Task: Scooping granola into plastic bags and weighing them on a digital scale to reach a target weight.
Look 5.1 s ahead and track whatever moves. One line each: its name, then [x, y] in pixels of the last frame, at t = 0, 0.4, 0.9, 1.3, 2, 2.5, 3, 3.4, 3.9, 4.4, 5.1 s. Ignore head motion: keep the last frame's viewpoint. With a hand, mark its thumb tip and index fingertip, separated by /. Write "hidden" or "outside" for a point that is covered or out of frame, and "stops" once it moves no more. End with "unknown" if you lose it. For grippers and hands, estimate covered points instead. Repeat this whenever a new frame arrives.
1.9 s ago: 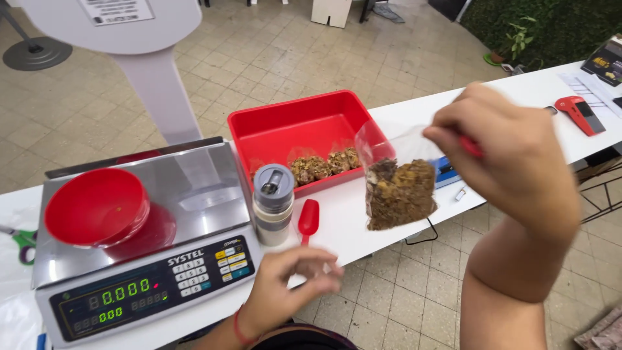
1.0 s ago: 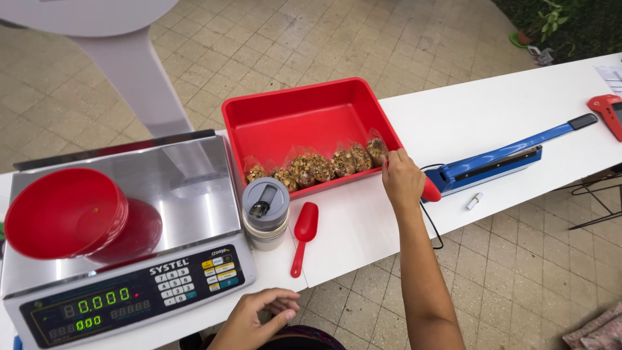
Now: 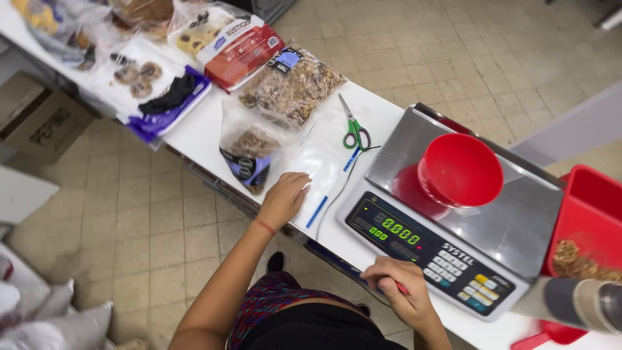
red plastic scoop: [400, 287] [339, 252] [339, 229] [346, 204] [324, 219] [333, 227] [331, 241] [326, 228] [309, 205] [305, 110] [281, 130]
small clear plastic bag: hidden hidden [312, 179] [301, 163] [320, 222] [285, 201] [268, 225] [315, 242] [278, 224] [221, 186] [205, 189]
left hand: [304, 192]/[311, 183] [315, 168]/[323, 157] [321, 163]/[310, 164] [316, 154]/[311, 156] [299, 174]/[304, 172] [305, 197]/[304, 193] [295, 198]/[299, 204] [297, 223]/[301, 227] [274, 178]/[277, 190] [241, 135]/[246, 114] [224, 161]/[232, 139]
right hand: [383, 281]/[363, 278] [324, 238]/[312, 237] [327, 213]/[317, 215] [327, 186]/[335, 178] [346, 176]/[330, 167] [335, 196]/[334, 200] [336, 240]/[332, 235] [330, 236]/[331, 236] [309, 239]/[290, 232] [351, 97]/[323, 106] [290, 125]/[291, 129]

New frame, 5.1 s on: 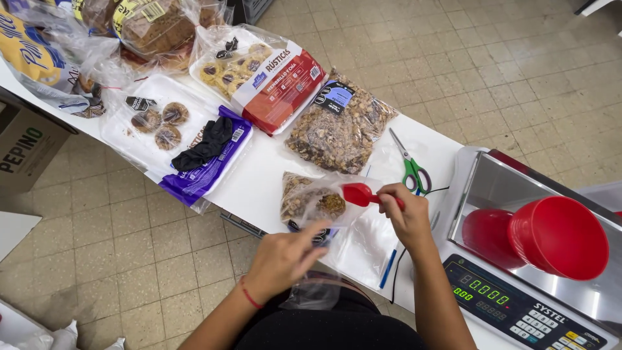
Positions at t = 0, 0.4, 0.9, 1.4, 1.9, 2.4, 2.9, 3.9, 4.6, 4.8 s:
red plastic scoop: [367, 196] [336, 190] [350, 200] [345, 192] [348, 199] [335, 209] [356, 208] [367, 203] [387, 202] [396, 205]
small clear plastic bag: [311, 290] [275, 261] [277, 251] [284, 253] hidden hidden hidden [270, 192] [312, 168] [320, 176]
open granola bag with blue and black label: [316, 204] [309, 207] [316, 203] [317, 205] [318, 202] [317, 202] [323, 207] [320, 220] stops
left hand: [324, 250]/[329, 223] [305, 244]/[275, 192] [311, 217]/[289, 179] [315, 241]/[285, 187] [316, 247]/[286, 188] [317, 246]/[286, 181] [315, 219]/[298, 177] [261, 206]/[273, 202] [294, 164]/[299, 161] [306, 167]/[314, 166]
right hand: [380, 194]/[377, 194] [348, 189]/[344, 187] [367, 190]/[358, 199] [369, 198]/[365, 194] [361, 189]/[359, 195] [351, 207]/[345, 211] [359, 198]/[350, 209] [389, 192]/[380, 197] [431, 196]/[416, 199] [446, 202]/[429, 205]

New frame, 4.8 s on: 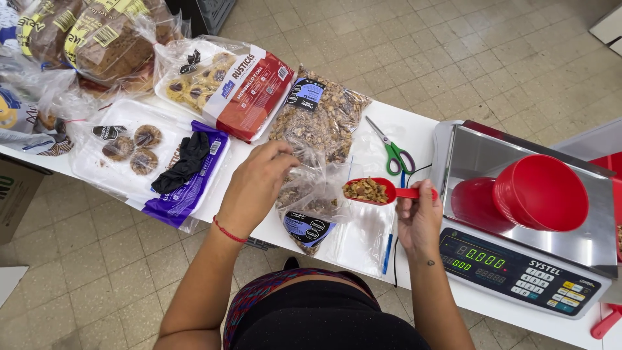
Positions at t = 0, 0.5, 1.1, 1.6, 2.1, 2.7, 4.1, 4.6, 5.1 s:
red plastic scoop: [383, 192] [399, 168] [348, 163] [393, 174] [514, 242] outside outside [466, 223] [355, 222]
small clear plastic bag: [303, 175] [327, 171] [330, 178] [342, 181] [446, 215] [585, 233] [546, 202] stops
left hand: [288, 168]/[296, 166] [302, 164]/[314, 164] [309, 177]/[324, 166] [340, 162]/[351, 164] [450, 202]/[462, 210] [611, 216]/[621, 214] [596, 215]/[620, 195] [371, 191]/[359, 191] [328, 181]/[325, 176]
right hand: [430, 180]/[415, 186] [469, 160]/[444, 164] [362, 145]/[364, 152] [405, 167]/[407, 167] [498, 237]/[502, 248] outside outside [453, 223]/[442, 225] [344, 222]/[339, 205]

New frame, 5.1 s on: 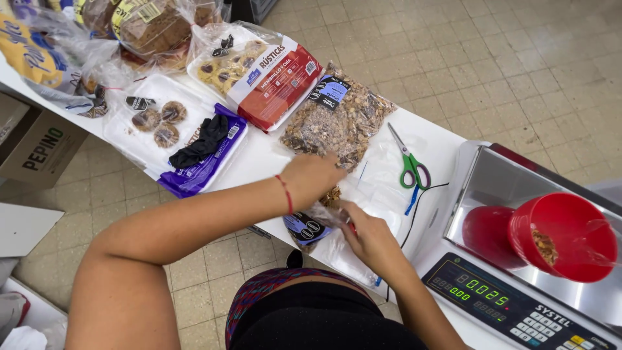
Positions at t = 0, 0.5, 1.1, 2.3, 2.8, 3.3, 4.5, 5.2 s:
red plastic scoop: [352, 228] [415, 226] [443, 222] [360, 207] [367, 205] [365, 198] [381, 201] [371, 199]
open granola bag with blue and black label: [316, 212] [320, 197] [330, 193] [321, 200] [332, 196] [330, 201] [336, 199] [327, 209]
left hand: [333, 183]/[332, 177] [281, 211]/[306, 198] [279, 218]/[305, 176] [301, 259]/[303, 175] [326, 218]/[316, 158] [325, 225]/[305, 157] [334, 230]/[313, 160] [319, 240]/[310, 171]
right hand: [340, 226]/[338, 208] [360, 242]/[349, 238] [383, 224]/[374, 227] [356, 213]/[361, 209] [383, 197]/[375, 203] [388, 195]/[377, 199] [406, 197]/[399, 199] [377, 197]/[377, 194]

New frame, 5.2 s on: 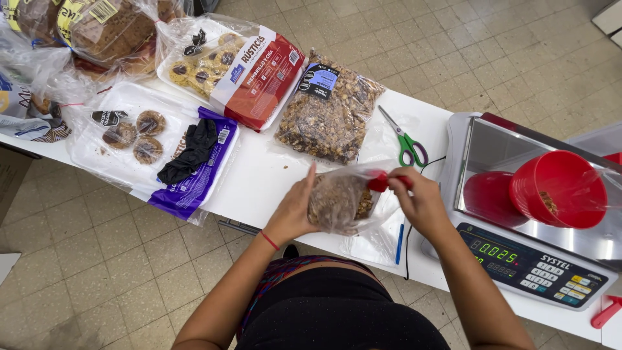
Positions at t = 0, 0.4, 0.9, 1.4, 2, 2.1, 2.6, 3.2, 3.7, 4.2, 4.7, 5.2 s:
red plastic scoop: [385, 182] [388, 187] [388, 187] [379, 196] [354, 181] [360, 187] [352, 194] [340, 187] [336, 195] [391, 187] [391, 184] [367, 177]
open granola bag with blue and black label: [342, 199] [348, 201] [352, 201] [340, 190] [343, 196] [342, 194] [339, 195] [334, 190] [339, 191] [349, 197] [354, 190] [344, 191]
left hand: [336, 232]/[317, 163] [334, 225]/[320, 166] [336, 222]/[323, 165] [326, 208]/[316, 169] [335, 218]/[318, 169] [334, 218]/[318, 169] [333, 216]/[318, 171] [329, 206]/[321, 177] [330, 207]/[323, 178] [346, 225]/[326, 168] [349, 212]/[323, 162] [348, 214]/[314, 162]
right hand: [391, 179]/[390, 176] [396, 189]/[395, 185] [427, 177]/[416, 179] [408, 185]/[404, 186] [366, 171]/[360, 171] [370, 178]/[360, 183] [397, 173]/[370, 185] [386, 165]/[370, 183] [366, 166]/[357, 187] [449, 169]/[416, 176] [443, 168]/[410, 173] [416, 163]/[385, 166]

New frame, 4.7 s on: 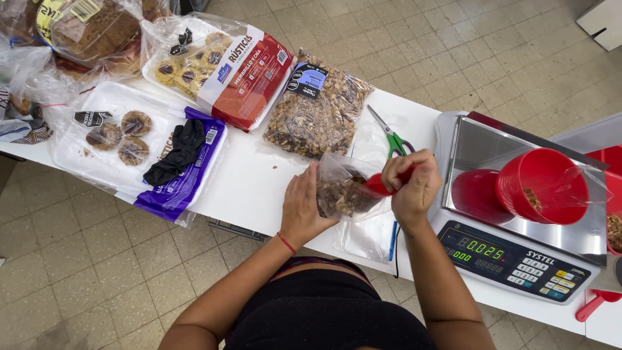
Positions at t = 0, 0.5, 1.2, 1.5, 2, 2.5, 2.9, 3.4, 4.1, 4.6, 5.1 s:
red plastic scoop: [381, 183] [357, 175] [336, 185] [355, 179] [335, 191] [362, 185] [382, 192] [383, 188] [324, 193] [333, 187] [372, 181]
open granola bag with blue and black label: [345, 190] [335, 190] [328, 189] [336, 189] [328, 192] [337, 193] [341, 191] [341, 193] [332, 189] [331, 193] [344, 189]
left hand: [340, 212]/[314, 161] [339, 213]/[305, 162] [334, 204]/[321, 181] [334, 204]/[322, 183] [335, 204]/[322, 185] [337, 225]/[322, 178] [330, 191]/[328, 181] [315, 220]/[321, 226] [320, 215]/[312, 177] [332, 228]/[306, 174] [337, 213]/[311, 166]
right hand: [432, 167]/[400, 172] [406, 161]/[374, 165] [387, 149]/[362, 161] [421, 171]/[385, 174] [366, 159]/[344, 173] [421, 173]/[391, 177] [450, 186]/[414, 187] [469, 198]/[429, 196] [358, 173]/[335, 185] [345, 171]/[329, 182] [401, 174]/[382, 176]

